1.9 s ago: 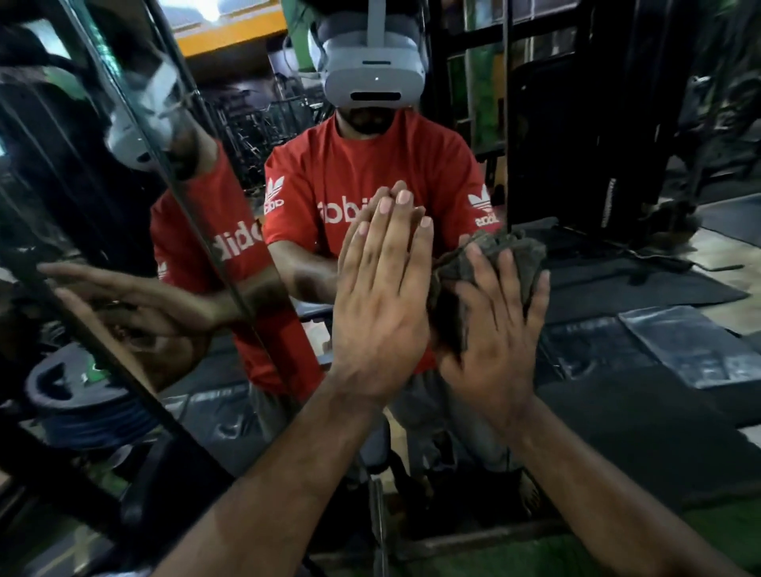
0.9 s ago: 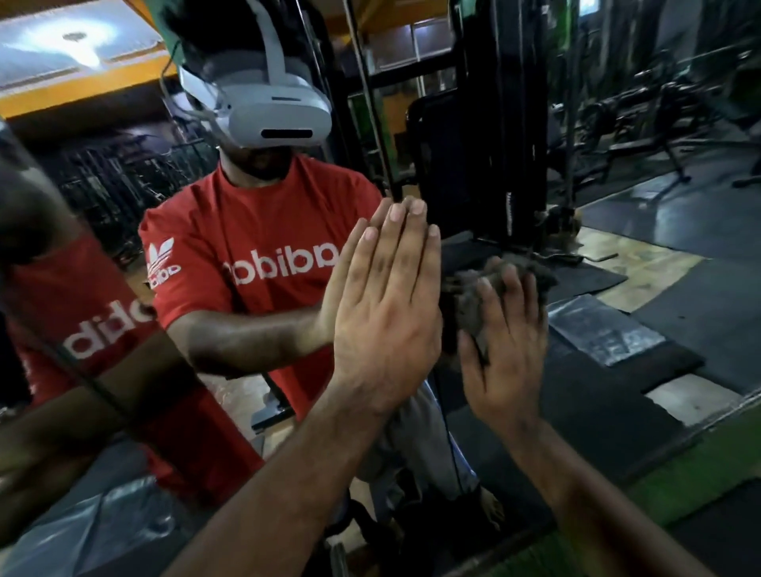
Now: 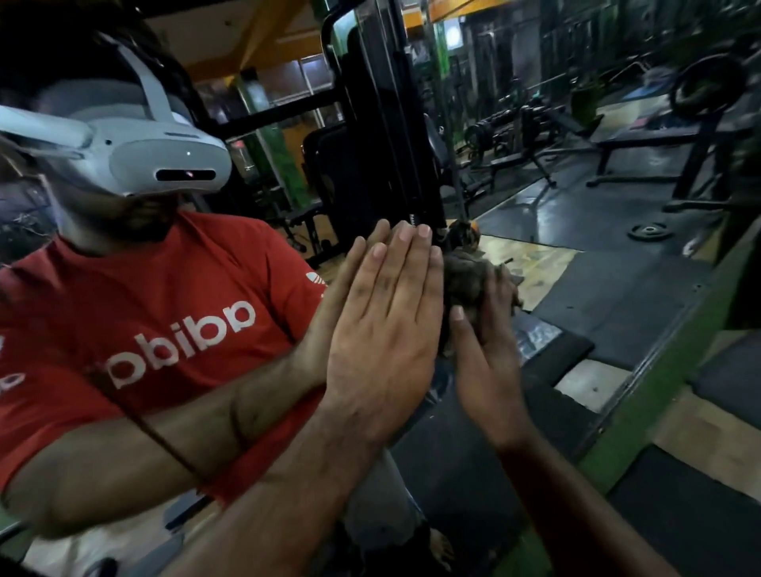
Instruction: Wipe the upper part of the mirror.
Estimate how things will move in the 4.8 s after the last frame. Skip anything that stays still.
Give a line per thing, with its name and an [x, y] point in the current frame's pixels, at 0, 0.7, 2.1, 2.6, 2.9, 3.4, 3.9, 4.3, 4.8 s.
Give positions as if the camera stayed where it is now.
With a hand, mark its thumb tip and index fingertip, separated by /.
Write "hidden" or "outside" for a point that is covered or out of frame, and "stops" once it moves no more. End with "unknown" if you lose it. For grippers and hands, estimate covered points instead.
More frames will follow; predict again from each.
grey-green cleaning cloth: [476, 282] [549, 245] [608, 208] [635, 166] [651, 144] [668, 161] [677, 136] [706, 113] [723, 109]
left hand: [422, 297]/[423, 236] [530, 254]/[524, 208] [578, 197]/[585, 147] [610, 172]/[623, 124] [642, 153]/[648, 112] [655, 141]/[660, 98] [688, 127]/[683, 91] [723, 105]/[707, 85] [721, 101]/[725, 62]
right hand: [457, 306]/[493, 263] [530, 262]/[549, 231] [586, 231]/[600, 195] [618, 184]/[630, 152] [646, 152]/[652, 129] [650, 179]/[660, 151] [673, 141]/[681, 127] [683, 136]/[691, 109] [717, 113]/[732, 94]

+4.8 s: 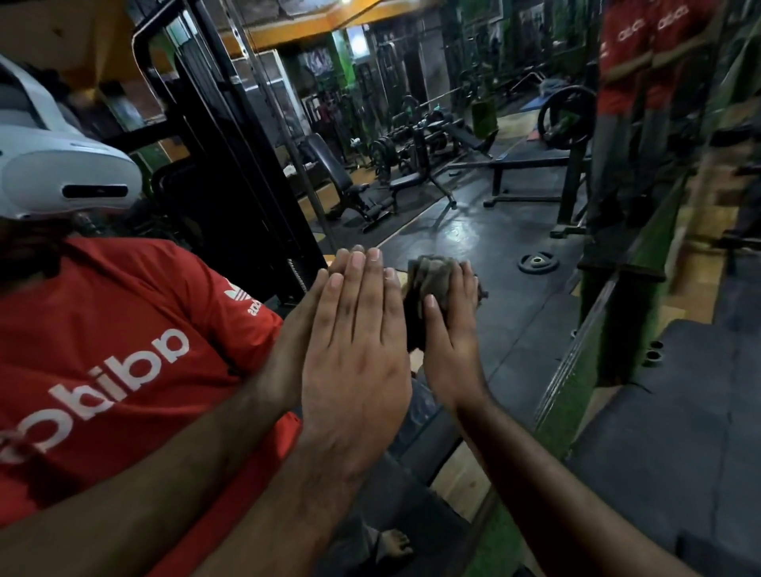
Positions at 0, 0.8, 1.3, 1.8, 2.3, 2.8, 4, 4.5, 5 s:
grey-green cleaning cloth: [442, 285] [466, 258] [498, 240] [527, 215] [549, 162] [565, 157] [605, 110] [612, 123] [623, 95]
left hand: [389, 320]/[375, 253] [424, 271]/[424, 215] [467, 234]/[459, 186] [505, 197]/[504, 153] [544, 170]/[537, 132] [556, 155]/[546, 123] [597, 105]/[595, 75] [605, 109]/[605, 78] [608, 107]/[609, 79]
right hand: [431, 296]/[456, 257] [447, 295]/[456, 244] [493, 246]/[511, 220] [518, 230]/[527, 196] [540, 182]/[545, 155] [564, 165]/[575, 143] [598, 121]/[603, 97] [604, 135]/[609, 109] [616, 102]/[625, 81]

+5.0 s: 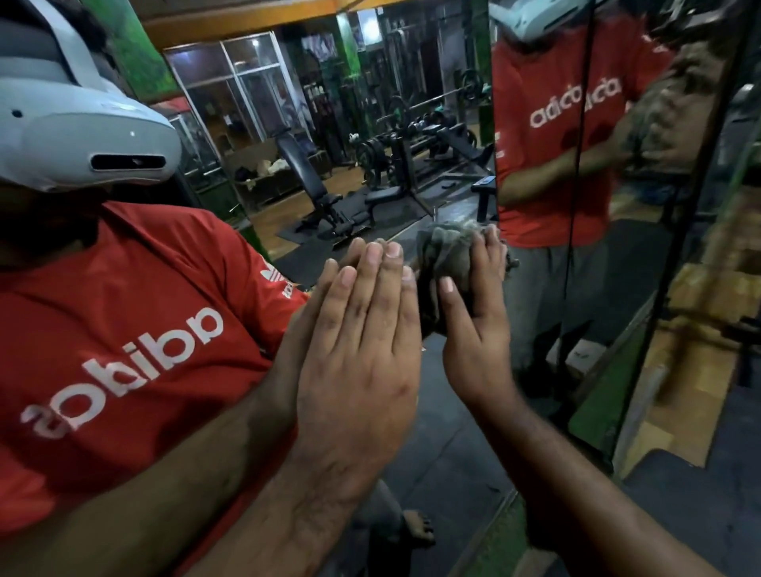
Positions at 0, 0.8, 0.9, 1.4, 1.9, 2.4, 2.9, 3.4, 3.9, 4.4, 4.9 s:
grey-green cleaning cloth: [464, 262] [529, 248] [543, 227] [549, 268] [538, 279] [523, 326] [479, 337] [467, 380] [406, 414] [402, 438] [272, 549]
left hand: [388, 321]/[385, 256] [501, 270]/[510, 213] [511, 267]/[518, 214] [527, 303]/[534, 254] [521, 320]/[526, 280] [488, 359]/[495, 314] [448, 411]/[454, 361] [401, 440]/[400, 387] [341, 498]/[328, 437] [265, 575]/[256, 511] outside
right hand: [445, 278]/[473, 228] [519, 268]/[531, 225] [537, 236]/[551, 202] [544, 276]/[553, 247] [540, 287]/[544, 270] [517, 331]/[536, 311] [469, 357]/[496, 321] [458, 391]/[489, 358] [393, 442]/[417, 385] [382, 455]/[423, 411] outside/[298, 499]

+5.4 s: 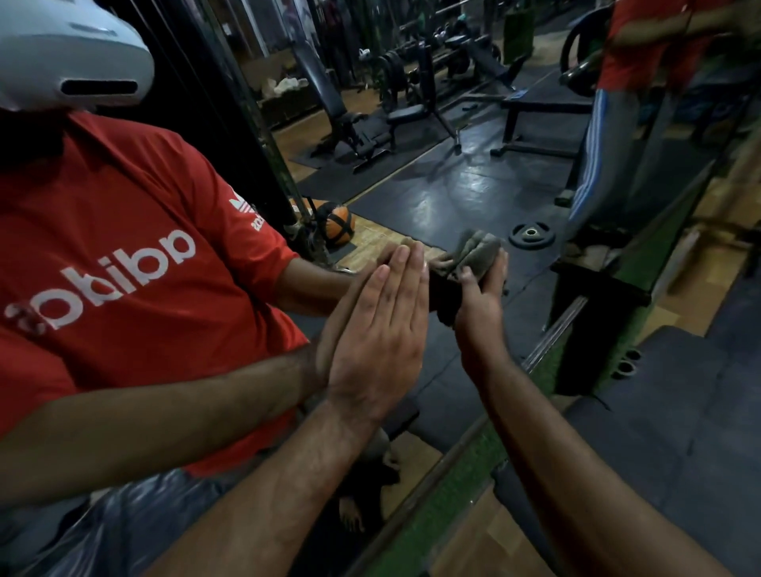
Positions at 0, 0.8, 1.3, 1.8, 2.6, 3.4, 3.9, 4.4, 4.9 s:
grey-green cleaning cloth: [476, 262] [390, 340] [328, 407] [192, 499] outside outside outside outside outside
left hand: [418, 313]/[417, 254] [315, 416]/[320, 355] outside/[115, 516] outside/[38, 556] outside outside outside unknown
right hand: [459, 263]/[492, 239] [366, 366]/[400, 314] [299, 429]/[358, 379] [161, 538]/[209, 464] outside/[129, 564] outside outside outside outside

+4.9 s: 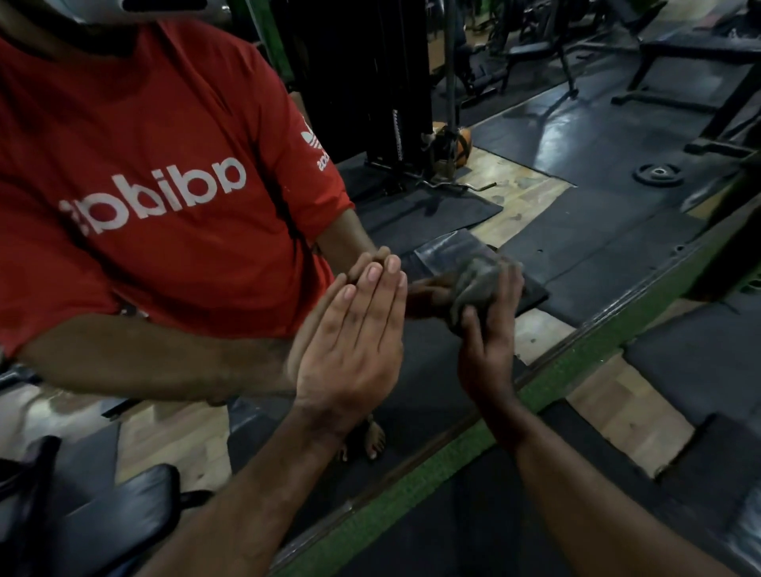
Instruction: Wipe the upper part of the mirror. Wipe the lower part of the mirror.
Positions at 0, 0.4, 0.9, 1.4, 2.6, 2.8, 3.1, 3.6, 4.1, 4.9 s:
grey-green cleaning cloth: [483, 285] [461, 292] [351, 354] [313, 373] [55, 486] outside outside outside outside outside
left hand: [389, 323]/[395, 265] [361, 343]/[373, 293] [239, 426]/[233, 378] [155, 469]/[112, 432] outside outside outside outside outside outside
right hand: [470, 300]/[504, 261] [443, 305]/[482, 269] [329, 374]/[362, 323] [284, 391]/[340, 356] [32, 520]/[24, 459] outside outside outside outside outside

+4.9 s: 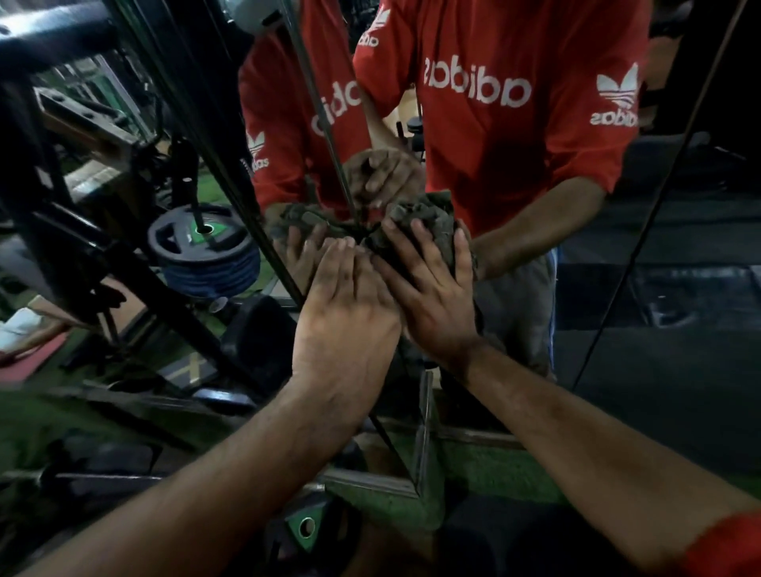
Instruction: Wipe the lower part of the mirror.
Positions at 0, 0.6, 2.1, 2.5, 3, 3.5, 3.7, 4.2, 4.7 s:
grey-green cleaning cloth: [421, 236] [481, 308] outside outside outside outside outside outside outside
left hand: [384, 307]/[372, 242] [436, 338]/[445, 279] [724, 306]/outside outside outside outside outside outside outside
right hand: [392, 274]/[380, 238] [461, 342]/[443, 316] [731, 307]/outside outside outside outside outside outside outside

